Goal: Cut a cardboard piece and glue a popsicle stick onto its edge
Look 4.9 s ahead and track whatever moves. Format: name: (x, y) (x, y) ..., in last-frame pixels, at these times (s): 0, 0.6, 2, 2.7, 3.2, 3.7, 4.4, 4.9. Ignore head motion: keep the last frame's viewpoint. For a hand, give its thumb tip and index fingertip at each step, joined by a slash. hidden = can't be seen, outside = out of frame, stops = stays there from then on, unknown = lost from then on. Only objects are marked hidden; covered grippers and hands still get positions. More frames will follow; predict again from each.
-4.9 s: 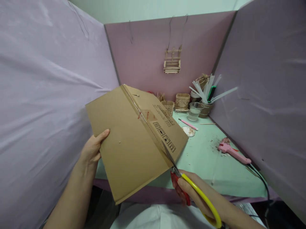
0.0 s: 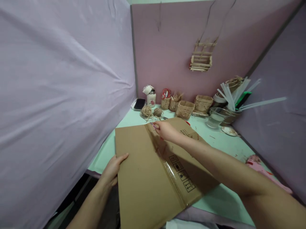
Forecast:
pink utility knife: (155, 126) (151, 129) (157, 133) (151, 128) (151, 127) (150, 126) (149, 126) hidden
left hand: (129, 155)/(131, 152) (132, 129)/(131, 124) (143, 129)/(142, 127) stops
right hand: (154, 128)/(152, 127) (149, 131)/(147, 128) (152, 135)/(152, 132) (147, 130)/(146, 126) (148, 128)/(146, 128) (148, 128)/(147, 128) (145, 131)/(147, 128) unknown

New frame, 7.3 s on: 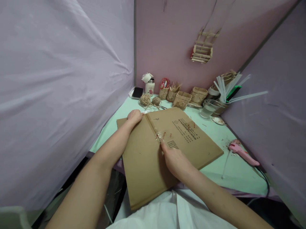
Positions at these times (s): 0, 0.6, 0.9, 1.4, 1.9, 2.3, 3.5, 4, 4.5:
pink utility knife: (162, 146) (174, 164) (179, 173) (170, 144) (149, 117) (149, 115) hidden hidden hidden
right hand: (170, 154)/(162, 143) (189, 187)/(175, 162) (193, 196)/(178, 169) (172, 147)/(166, 141) (149, 118)/(148, 116) (149, 115)/(147, 114) unknown

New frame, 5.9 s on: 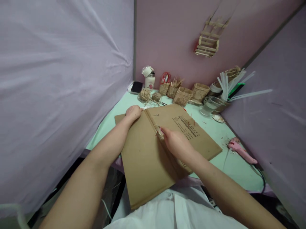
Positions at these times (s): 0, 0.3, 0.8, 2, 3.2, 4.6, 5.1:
brown cardboard sheet: (161, 146) (162, 147) (162, 147) (161, 143) (162, 140) (216, 126) (222, 106)
pink utility knife: (161, 132) (152, 119) hidden (166, 150) (203, 165) hidden hidden
left hand: (143, 108)/(139, 111) (143, 108)/(139, 111) (143, 109)/(139, 111) (143, 109)/(139, 111) (140, 104)/(138, 107) (161, 56)/(162, 63) (168, 88)/(161, 58)
right hand: (164, 134)/(161, 131) (152, 118)/(151, 120) (151, 120)/(150, 120) (175, 158)/(167, 147) (194, 171)/(195, 161) (274, 137)/(273, 141) unknown

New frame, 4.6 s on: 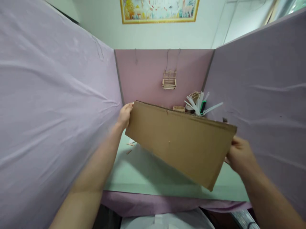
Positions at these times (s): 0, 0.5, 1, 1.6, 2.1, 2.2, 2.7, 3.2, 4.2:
brown cardboard sheet: (178, 141) (174, 126) (171, 111) (159, 146) (169, 147) (166, 149) (160, 159) (161, 166) (163, 167)
pink utility knife: hidden hidden (184, 73) (166, 80) (154, 82) (156, 85) (154, 116) (148, 136) (147, 137)
left hand: (132, 102)/(135, 105) (136, 123)/(130, 105) (142, 109)/(144, 102) (128, 126)/(136, 126) (152, 128)/(160, 128) (142, 133)/(148, 133) (131, 151)/(134, 151) (129, 139)/(125, 133) (142, 135)/(140, 133)

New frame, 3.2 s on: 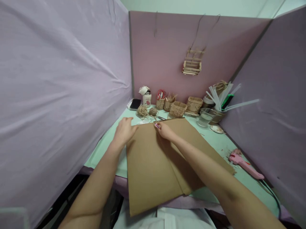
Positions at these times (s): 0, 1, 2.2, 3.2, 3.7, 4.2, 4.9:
pink utility knife: (157, 126) (155, 126) (162, 143) (171, 164) (181, 184) (193, 204) (161, 125)
left hand: (137, 126)/(133, 119) (150, 123)/(148, 121) (150, 122)/(148, 124) (150, 122)/(148, 123) (150, 122)/(148, 123) stops
right hand: (154, 127)/(156, 126) (154, 131)/(156, 129) (164, 145)/(164, 147) (181, 177)/(173, 165) (192, 201)/(181, 184) (212, 227)/(194, 202) (161, 129)/(165, 130)

